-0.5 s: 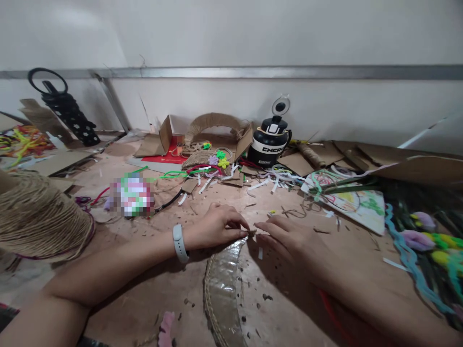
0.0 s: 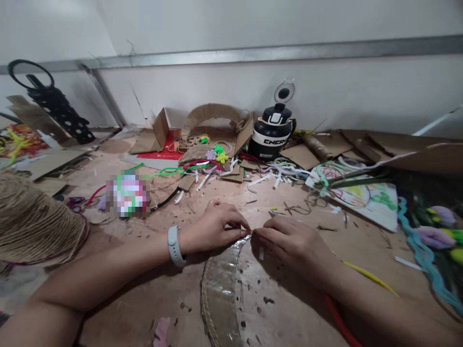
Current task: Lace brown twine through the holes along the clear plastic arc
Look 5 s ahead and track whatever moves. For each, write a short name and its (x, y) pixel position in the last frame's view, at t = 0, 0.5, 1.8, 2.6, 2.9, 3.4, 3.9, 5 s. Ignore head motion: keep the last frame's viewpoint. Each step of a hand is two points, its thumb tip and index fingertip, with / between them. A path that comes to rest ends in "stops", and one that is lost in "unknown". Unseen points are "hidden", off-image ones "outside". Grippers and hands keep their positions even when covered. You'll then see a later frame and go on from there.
tape-covered crescent arc: (219, 289) (219, 288) (218, 289) (216, 298) (217, 294) (217, 293) (219, 297) (216, 284)
left hand: (249, 234)/(249, 233) (250, 233)/(251, 231) (250, 234)/(253, 234) (251, 252)/(250, 244) (249, 250)/(247, 244) (248, 249)/(248, 243) (246, 251)/(242, 239) (227, 241)/(229, 238)
right hand: (263, 234)/(257, 237) (263, 231)/(256, 231) (260, 231)/(258, 239) (261, 243)/(259, 246) (267, 242)/(255, 223) (262, 245)/(249, 227) (256, 269)/(242, 230) (262, 235)/(258, 239)

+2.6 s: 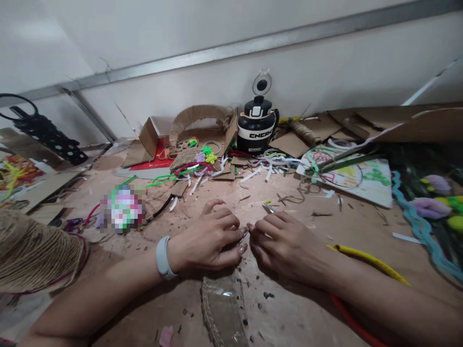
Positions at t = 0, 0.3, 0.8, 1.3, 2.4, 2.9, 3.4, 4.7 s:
tape-covered crescent arc: (220, 299) (220, 295) (221, 294) (223, 298) (219, 285) (209, 282) (219, 270) (234, 215)
short piece of brown twine: (293, 199) (293, 199) (293, 199) (293, 199) (293, 199) (293, 199) (293, 199) (264, 184)
left hand: (245, 249)/(245, 241) (244, 248)/(243, 241) (242, 247)/(243, 240) (241, 249)/(238, 237) (222, 242)/(224, 238) (216, 244)/(221, 239) (226, 295)/(224, 235) (245, 193)/(242, 198)
right hand: (255, 239)/(255, 241) (260, 237)/(248, 219) (256, 241)/(244, 224) (254, 265)/(237, 228) (255, 231)/(253, 235) (251, 239)/(250, 239) unknown

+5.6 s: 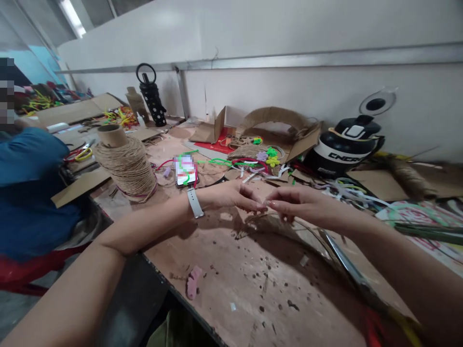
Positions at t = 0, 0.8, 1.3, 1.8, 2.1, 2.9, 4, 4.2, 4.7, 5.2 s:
tape-covered crescent arc: (271, 222) (259, 221) hidden hidden hidden (255, 226) (249, 231) (250, 231) (251, 231) (256, 231)
short piece of brown twine: (300, 222) (256, 222) (254, 223) (253, 223) (252, 222) (251, 224) (253, 223) (253, 221) (255, 219) (258, 217)
left hand: (263, 210)/(263, 212) (251, 233)/(246, 232) (252, 233)/(247, 233) (251, 232)/(247, 230) (249, 232)/(246, 228) (250, 236)/(246, 226) (248, 236)/(251, 227) (247, 239)/(248, 231) (240, 261)/(251, 234) (238, 266)/(252, 235)
right hand: (268, 203)/(267, 212) (252, 222)/(254, 227) (253, 221)/(255, 227) (253, 221)/(254, 226) (253, 221)/(254, 226) (252, 222)/(255, 226) (252, 219)/(256, 221) (251, 221)/(257, 222) (257, 220)/(259, 222) (260, 219)/(262, 221)

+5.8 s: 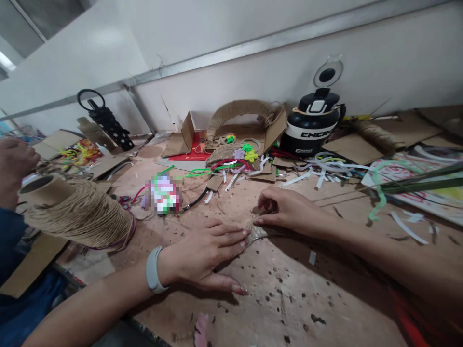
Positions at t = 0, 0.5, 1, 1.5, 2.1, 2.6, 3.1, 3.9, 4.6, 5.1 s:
tape-covered crescent arc: (257, 232) (256, 233) (274, 231) (277, 230) (277, 230) (294, 228) (295, 230) (293, 229) (292, 228) (287, 226)
red and yellow scissors: (402, 307) (402, 307) (402, 307) (402, 307) (402, 307) (442, 314) outside outside stops
short piece of brown twine: (254, 221) (256, 219) (264, 215) (266, 216) (269, 213) (318, 203) (318, 203) (318, 203) (318, 203) hidden
thin cardboard tube of brown twine: (376, 137) (376, 137) (376, 137) (376, 137) (376, 137) (376, 137) (376, 137) (376, 137) (397, 161) (376, 192)
left hand: (241, 298)/(252, 247) (256, 274)/(254, 215) (266, 294)/(262, 221) (268, 296)/(262, 222) (269, 283)/(269, 216) (270, 284)/(267, 220) (274, 285)/(267, 221) unknown
right hand: (256, 221)/(260, 211) (256, 220)/(260, 208) (268, 216)/(271, 211) (266, 213)/(277, 214) (265, 214)/(274, 214) (344, 230)/(346, 230) (461, 270)/(448, 259) (403, 170)/(402, 173) unknown

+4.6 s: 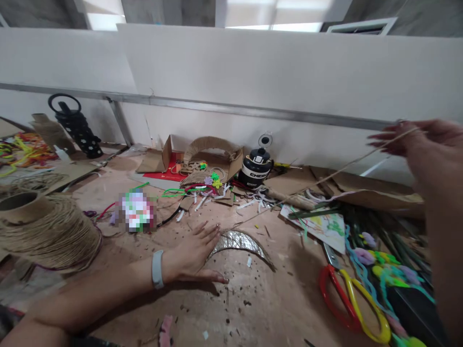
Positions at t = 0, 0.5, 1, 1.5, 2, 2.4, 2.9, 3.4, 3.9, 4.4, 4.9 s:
tape-covered crescent arc: (237, 240) (234, 239) (235, 238) (234, 238) (235, 238) (232, 237) (229, 237) (235, 238) (231, 237) (227, 237) (226, 238)
thin cardboard tube of brown twine: (293, 199) (282, 218) (271, 237) (286, 195) stops

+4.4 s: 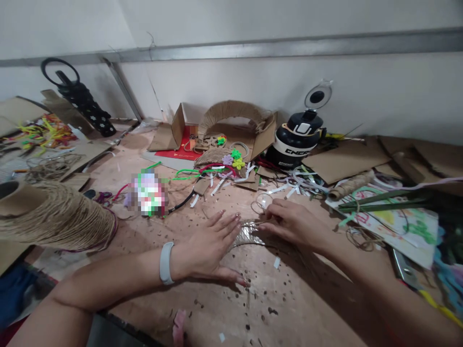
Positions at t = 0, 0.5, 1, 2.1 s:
right hand: (263, 224)/(266, 223) (252, 221)/(265, 225) (248, 221)/(263, 225) (252, 223)/(265, 226)

